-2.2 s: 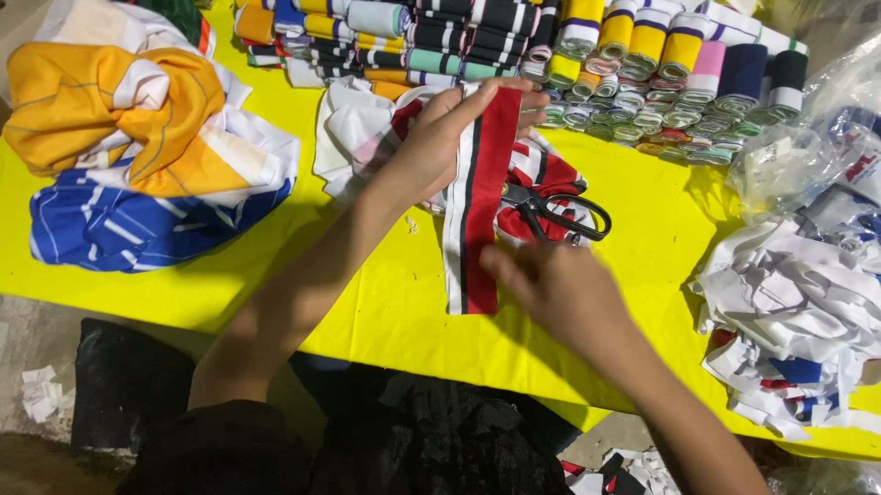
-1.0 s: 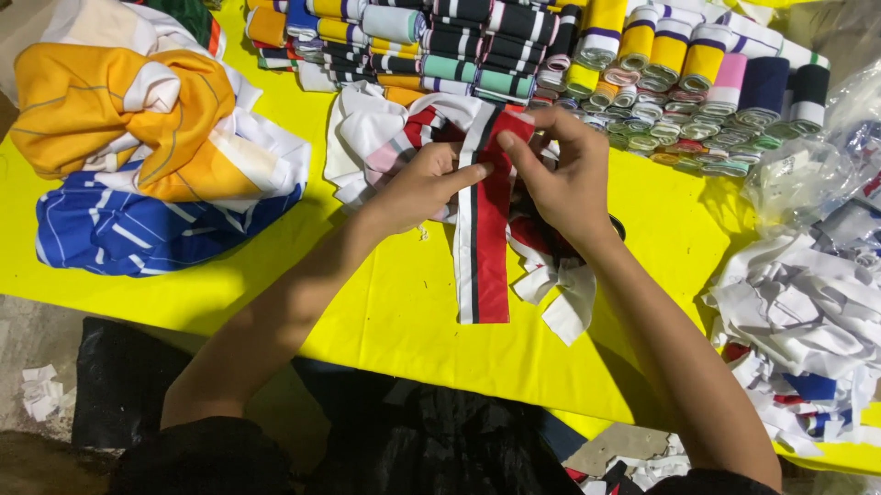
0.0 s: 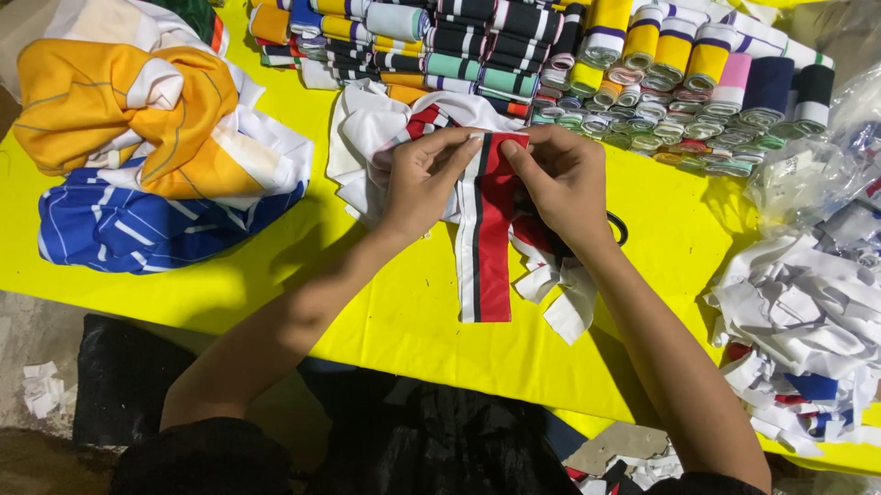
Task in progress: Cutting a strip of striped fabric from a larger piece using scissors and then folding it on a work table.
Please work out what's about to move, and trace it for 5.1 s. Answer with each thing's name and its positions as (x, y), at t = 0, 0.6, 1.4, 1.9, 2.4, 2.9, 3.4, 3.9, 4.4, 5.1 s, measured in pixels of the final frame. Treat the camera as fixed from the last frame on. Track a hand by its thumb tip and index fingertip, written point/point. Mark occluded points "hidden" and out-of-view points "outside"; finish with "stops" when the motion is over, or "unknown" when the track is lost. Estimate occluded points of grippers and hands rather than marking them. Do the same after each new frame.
left hand: (476, 142)/(485, 131) (495, 175)/(498, 139) (467, 156)/(500, 145) (484, 178)/(500, 139) (498, 199)/(503, 188) (467, 175)/(498, 165) (470, 192)/(498, 180) (486, 186)/(509, 162) (469, 181)/(502, 170) (491, 195)/(507, 151)
right hand: (507, 142)/(506, 142) (521, 130)/(518, 122) (499, 199)/(493, 191) (508, 193)/(523, 166) (527, 169)/(528, 163) (511, 190)/(510, 179) (526, 177)/(521, 164) (513, 189)/(511, 178) (514, 199)/(505, 188) (506, 195)/(513, 180)

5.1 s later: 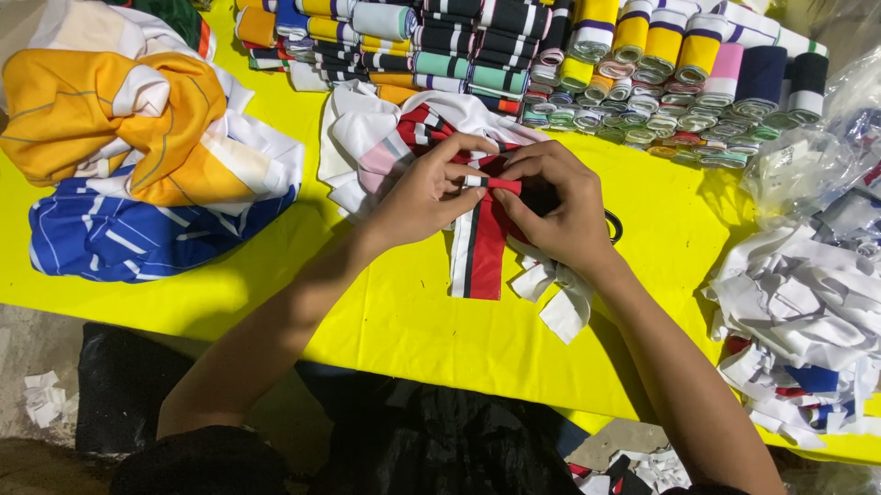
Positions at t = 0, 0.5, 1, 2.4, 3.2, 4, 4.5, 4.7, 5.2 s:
red fabric strip with black and white stripes: (480, 230) (490, 220) (486, 219) (502, 191) (501, 195) (495, 198) stops
left hand: (482, 193)/(497, 148) (483, 189)/(496, 170) (479, 185)/(494, 168) (497, 193)/(491, 198) (494, 182)/(503, 194) (494, 186)/(507, 171) (483, 180)/(490, 181) (480, 168)/(496, 177) (496, 182)/(508, 167)
right hand: (498, 193)/(504, 178) (507, 182)/(514, 166) (512, 187)/(512, 174) (531, 169)/(541, 152) (525, 169)/(534, 147) (513, 177)/(520, 160) (507, 186)/(514, 169) (510, 187)/(512, 174) (507, 184)/(506, 153)

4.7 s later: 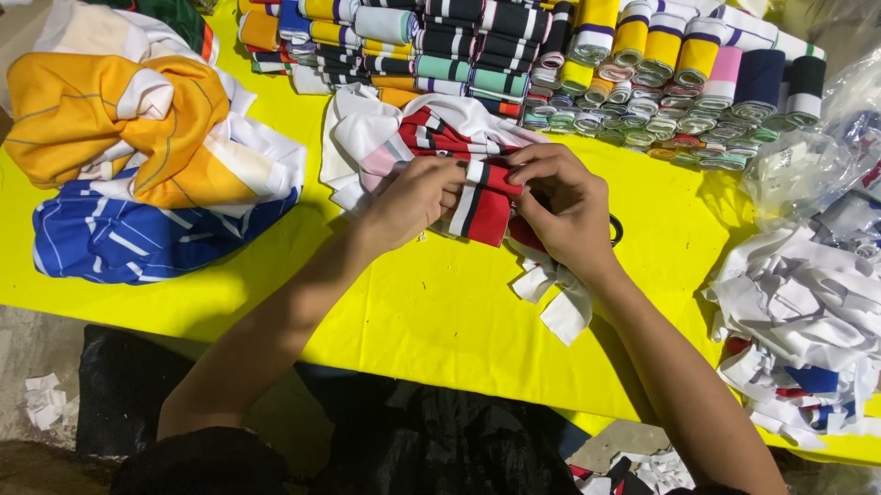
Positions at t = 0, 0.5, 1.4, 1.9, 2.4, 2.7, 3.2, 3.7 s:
red fabric strip with black and white stripes: (486, 198) (490, 198) (493, 186) (498, 179) (497, 180) (493, 173) stops
left hand: (480, 171)/(496, 180) (496, 185)/(508, 170) (488, 189)/(500, 162) (490, 189)/(494, 160) (492, 187)/(495, 167) (483, 173)/(487, 160) (495, 181)/(495, 176) (488, 171)/(485, 179)
right hand: (509, 190)/(512, 177) (506, 186)/(506, 156) (517, 187)/(505, 171) (502, 195)/(503, 171) (502, 192)/(505, 173) stops

